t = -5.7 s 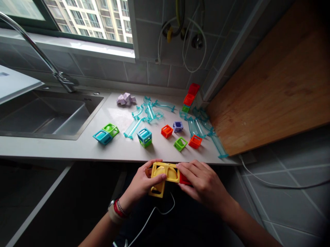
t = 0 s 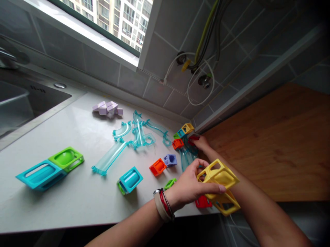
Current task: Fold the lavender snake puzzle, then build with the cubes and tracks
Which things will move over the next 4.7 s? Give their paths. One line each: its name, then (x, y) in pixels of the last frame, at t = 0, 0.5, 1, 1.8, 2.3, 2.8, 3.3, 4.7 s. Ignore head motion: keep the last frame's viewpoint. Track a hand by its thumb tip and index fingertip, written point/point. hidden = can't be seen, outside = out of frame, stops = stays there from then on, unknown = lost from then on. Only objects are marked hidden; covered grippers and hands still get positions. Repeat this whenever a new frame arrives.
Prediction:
yellow multi-cube block: (219, 183) (221, 183) (212, 177) (198, 161) (201, 166) (200, 166) (198, 166) (185, 156)
single yellow cube: (188, 128) (187, 128) (187, 129) (192, 137) (192, 141) (192, 144) (193, 148) (217, 148)
teal and green cube pair: (179, 134) (179, 134) (178, 133) (179, 137) (178, 140) (178, 144) (178, 149) hidden
left hand: (230, 194)/(210, 171) (231, 189)/(211, 168) (223, 184)/(205, 164) (204, 162)/(191, 153) (208, 170)/(194, 158) (208, 171)/(194, 159) (206, 173)/(192, 159) (191, 154)/(179, 152)

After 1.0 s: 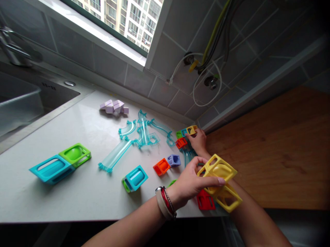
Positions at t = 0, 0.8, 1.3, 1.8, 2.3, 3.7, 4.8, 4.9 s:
yellow multi-cube block: (219, 180) (204, 162) (206, 168) (206, 168) (204, 167) (190, 157) (200, 162) (201, 163)
single yellow cube: (192, 130) (197, 139) (197, 142) (197, 145) (197, 149) (223, 151) (215, 156) (216, 157)
teal and green cube pair: (182, 133) (183, 137) (183, 141) (183, 145) (184, 150) hidden (188, 152) (188, 152)
left hand: (231, 187)/(211, 166) (210, 164)/(196, 154) (214, 172)/(200, 159) (214, 173)/(199, 160) (212, 175)/(198, 160) (197, 156)/(184, 153) (205, 160)/(193, 154) (205, 161)/(193, 154)
right hand: (187, 134)/(192, 132) (191, 141)/(194, 141) unknown

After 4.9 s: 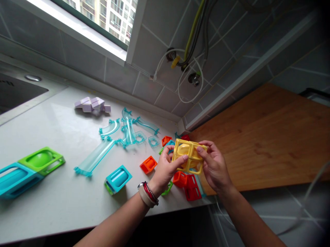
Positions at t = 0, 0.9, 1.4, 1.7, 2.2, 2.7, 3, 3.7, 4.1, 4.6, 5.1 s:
single yellow cube: (198, 151) (200, 154) (203, 154) (201, 152) (193, 154) (193, 156) (193, 157) (196, 155) stops
left hand: (188, 155)/(178, 150) (190, 160)/(177, 148) (189, 158)/(181, 142) (184, 152)/(179, 144) (172, 147)/(180, 147) (172, 149)/(178, 150) unknown
right hand: (198, 148)/(201, 145) (195, 153)/(198, 149) (198, 151)/(200, 150) (199, 150)/(199, 149) (200, 148)/(191, 148) (198, 151)/(190, 151) (197, 152)/(189, 152) (196, 153)/(194, 150) (193, 152)/(192, 150) (194, 152)/(193, 149) (193, 149)/(192, 143)

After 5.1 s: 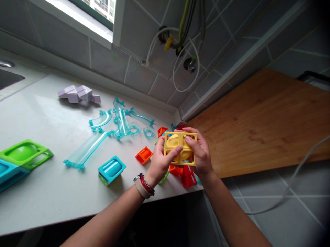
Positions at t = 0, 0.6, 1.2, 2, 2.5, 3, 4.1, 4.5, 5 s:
left hand: (180, 146)/(174, 139) (185, 151)/(175, 141) (185, 152)/(177, 140) (178, 145)/(175, 137) (178, 146)/(176, 138) (184, 151)/(177, 138) (186, 155)/(179, 138) (184, 149)/(181, 140) (183, 147)/(184, 142)
right hand: (187, 137)/(186, 131) (188, 138)/(187, 133) (189, 139)/(188, 133) (191, 139)/(188, 131) (191, 139)/(188, 130) (187, 143)/(188, 128) (189, 154)/(190, 132) (191, 146)/(190, 133) (191, 149)/(189, 134)

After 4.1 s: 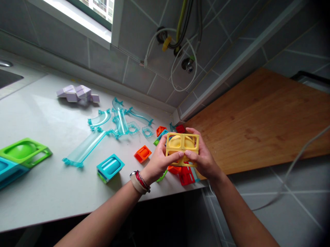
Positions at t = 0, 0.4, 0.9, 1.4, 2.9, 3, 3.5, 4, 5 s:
yellow multi-cube block: (181, 149) (181, 150) (181, 152) (180, 153) (182, 153) (182, 153) (182, 153) (186, 156) (186, 156)
single yellow cube: (191, 142) (190, 143) (189, 144) (189, 145) (192, 146) (192, 147) (191, 147) (196, 149) (194, 149)
left hand: (184, 153)/(177, 137) (181, 147)/(179, 139) (180, 145)/(182, 140) (181, 146)/(182, 142) (181, 146)/(180, 135) (181, 146)/(180, 136) (180, 146)/(181, 137) (183, 149)/(182, 135) (183, 149)/(184, 141)
right hand: (186, 152)/(188, 130) (188, 144)/(188, 132) (188, 147)/(187, 132) (186, 148)/(186, 133) (181, 172)/(188, 136) (180, 170)/(186, 136) (181, 171)/(187, 137) (184, 172)/(192, 139) (182, 173)/(190, 140)

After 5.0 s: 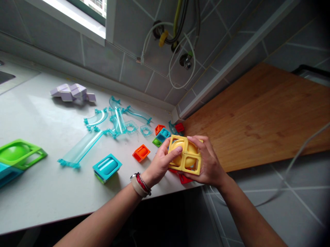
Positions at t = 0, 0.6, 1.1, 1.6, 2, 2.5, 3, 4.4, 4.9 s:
yellow multi-cube block: (184, 154) (189, 158) (189, 155) (163, 110) (155, 103) stops
red cube block: (185, 179) (185, 179) (185, 179) (185, 179) (185, 179) (185, 179) (185, 179) (185, 179) (184, 168)
single yellow cube: (193, 148) (199, 155) (201, 149) (167, 109) (158, 102) (157, 102) (156, 102) (160, 101) (160, 101)
left hand: (181, 147)/(182, 140) (193, 169)/(186, 145) (195, 173)/(176, 130) (190, 163)/(191, 162) (190, 169)/(190, 166) (191, 172)/(190, 168) (190, 169)/(190, 166) (189, 173)/(189, 172) (176, 224)/(173, 225)
right hand: (181, 171)/(189, 138) (193, 161)/(188, 143) (193, 155)/(186, 142) (165, 108)/(164, 99) (157, 103)/(155, 97) (154, 106)/(154, 97) (154, 106)/(154, 98) (178, 140)/(174, 130) (191, 182)/(186, 182)

